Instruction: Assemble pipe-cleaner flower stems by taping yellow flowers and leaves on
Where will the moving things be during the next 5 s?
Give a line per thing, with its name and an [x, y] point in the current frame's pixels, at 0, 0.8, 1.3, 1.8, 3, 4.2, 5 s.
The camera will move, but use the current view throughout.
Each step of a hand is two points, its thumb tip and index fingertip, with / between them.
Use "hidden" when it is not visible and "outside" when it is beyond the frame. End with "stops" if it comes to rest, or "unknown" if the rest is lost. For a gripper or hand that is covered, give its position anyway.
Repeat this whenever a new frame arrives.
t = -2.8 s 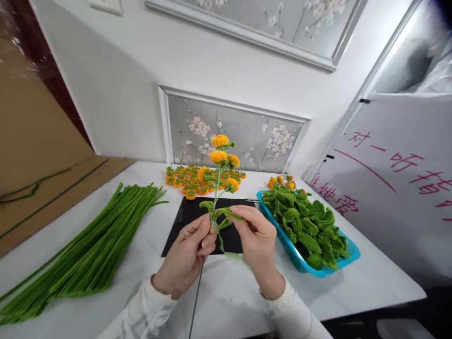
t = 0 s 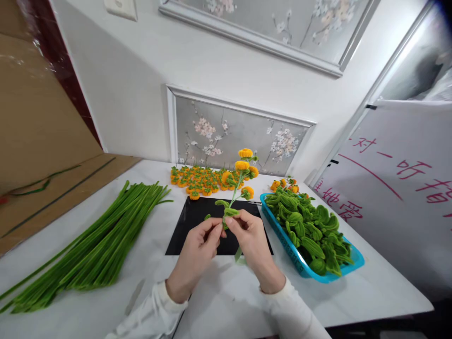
pipe-cleaner flower stem with yellow blooms and leaves: [232, 200] [229, 201] [231, 201] [229, 196] [218, 192] [222, 193] [220, 197]
roll of green floral tape: [264, 258] [264, 258] [264, 258] hidden hidden [244, 260] [242, 258]
left hand: [227, 224]/[228, 232] [222, 227]/[225, 220] [221, 225]/[224, 229] [219, 223]/[221, 235] [210, 226]/[215, 237] [219, 223]/[221, 239] [215, 218]/[216, 220]
right hand: [227, 219]/[225, 223] [226, 215]/[226, 223] [222, 217]/[225, 220] [221, 218]/[219, 228] [215, 221]/[217, 230] [218, 214]/[219, 227] [216, 219]/[217, 236]

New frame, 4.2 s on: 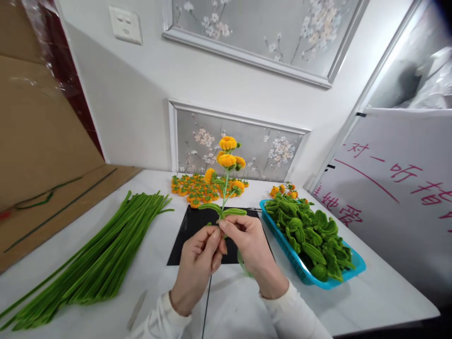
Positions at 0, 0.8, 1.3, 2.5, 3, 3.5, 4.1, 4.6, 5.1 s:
pipe-cleaner flower stem with yellow blooms and leaves: [224, 201] [221, 205] [228, 204] [225, 205] [226, 205] [221, 211] [232, 205] stops
left hand: [221, 230]/[223, 247] [217, 225]/[219, 228] [226, 231]/[223, 246] [229, 236]/[227, 252] [223, 231]/[224, 239] [212, 225]/[211, 213] [230, 234]/[230, 240] [231, 237]/[231, 246] [226, 234]/[228, 249]
right hand: [221, 221]/[222, 235] [219, 227]/[220, 243] [222, 226]/[221, 232] [224, 228]/[226, 236] [225, 229]/[225, 237] [221, 237]/[220, 247] [228, 228]/[229, 237] [227, 228]/[223, 228] [226, 228]/[226, 231]

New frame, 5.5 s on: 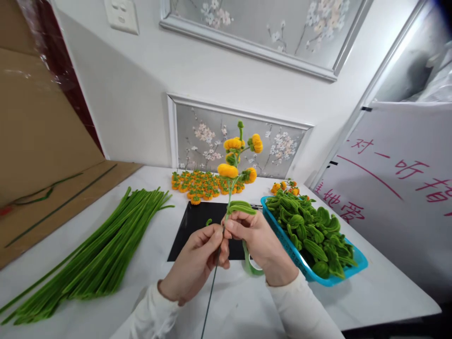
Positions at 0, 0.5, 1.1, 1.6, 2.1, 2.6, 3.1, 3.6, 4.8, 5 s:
pipe-cleaner flower stem with yellow blooms and leaves: [230, 199] [225, 197] [217, 199] [225, 192] [198, 195] [206, 196] [212, 196] [224, 197] [229, 203] [232, 203]
left hand: [224, 230]/[227, 244] [224, 228]/[223, 241] [218, 233]/[218, 247] [222, 218]/[218, 216] [219, 214]/[213, 225] [215, 221]/[222, 225] [224, 215]/[220, 228] [227, 216]/[223, 226] [225, 228]/[225, 236] [227, 230]/[229, 237]
right hand: [225, 222]/[227, 230] [219, 218]/[219, 223] [216, 224]/[212, 223] [220, 220]/[220, 224] [211, 226]/[208, 231] [212, 235]/[211, 241] [217, 230]/[210, 234] [254, 191]/[247, 175] [248, 202]/[234, 202] [246, 201]/[233, 200]

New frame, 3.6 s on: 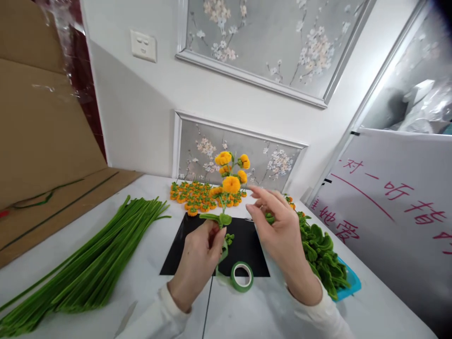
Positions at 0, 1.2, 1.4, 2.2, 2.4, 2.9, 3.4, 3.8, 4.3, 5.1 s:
pipe-cleaner flower stem with yellow blooms and leaves: [224, 210] [228, 216] [231, 217] [222, 212] [222, 211] [224, 212] [222, 213] [228, 216] [222, 213] [231, 217]
left hand: [225, 229]/[221, 239] [223, 241]/[223, 249] [224, 243]/[226, 250] [220, 238]/[211, 249] [220, 239]/[210, 250] [225, 239]/[219, 247] [226, 240]/[221, 250] [227, 245]/[223, 256] [226, 243]/[222, 254] [229, 250]/[225, 268]
right hand: [252, 206]/[246, 191] [245, 217]/[233, 216] [244, 215]/[233, 214] [253, 204]/[256, 188] [239, 205]/[239, 188] [243, 211]/[238, 194] [240, 211]/[244, 198] [253, 188]/[247, 172] [249, 203]/[249, 195] [253, 192]/[240, 181]

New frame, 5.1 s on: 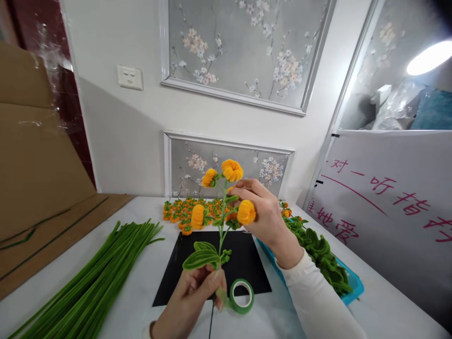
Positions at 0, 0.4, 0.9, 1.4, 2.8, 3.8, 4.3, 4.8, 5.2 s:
pipe-cleaner flower stem with yellow blooms and leaves: [222, 234] [218, 233] [211, 228] [216, 207] [215, 200] [222, 202] [227, 206] [225, 205] [210, 200]
left hand: [222, 270]/[220, 291] [219, 265]/[213, 282] [213, 251]/[209, 261] [220, 223]/[214, 233] [217, 218]/[214, 227] [222, 225]/[219, 234] [223, 231]/[221, 240] [221, 228]/[220, 237] [213, 216]/[209, 224]
right hand: [242, 207]/[227, 198] [234, 209]/[232, 190] [222, 220]/[215, 214] [225, 212]/[226, 201] [227, 196]/[220, 190] [236, 194]/[226, 178] [238, 168]/[230, 151] [239, 169]/[221, 153] [265, 175]/[268, 161]

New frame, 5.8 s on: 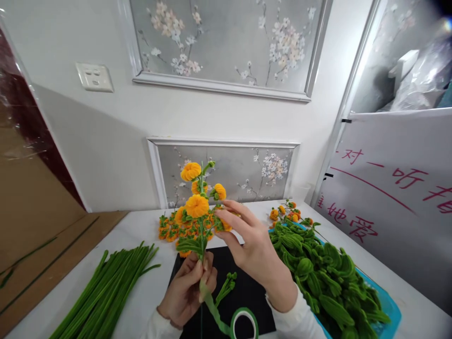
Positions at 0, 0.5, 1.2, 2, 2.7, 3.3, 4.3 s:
pipe-cleaner flower stem with yellow blooms and leaves: [202, 232] [200, 232] [220, 246] [199, 230] [202, 231] [209, 233] [202, 230]
left hand: [203, 261]/[203, 271] [202, 261]/[203, 273] [218, 276]/[215, 287] [199, 265]/[200, 279] [204, 255]/[202, 269] [210, 258]/[208, 271] [207, 251]/[206, 261]
right hand: [225, 229]/[214, 213] [220, 230]/[220, 210] [233, 182]/[211, 181] [251, 194]/[247, 171] [224, 232]/[213, 220] [223, 227]/[213, 224] [223, 257]/[216, 256]

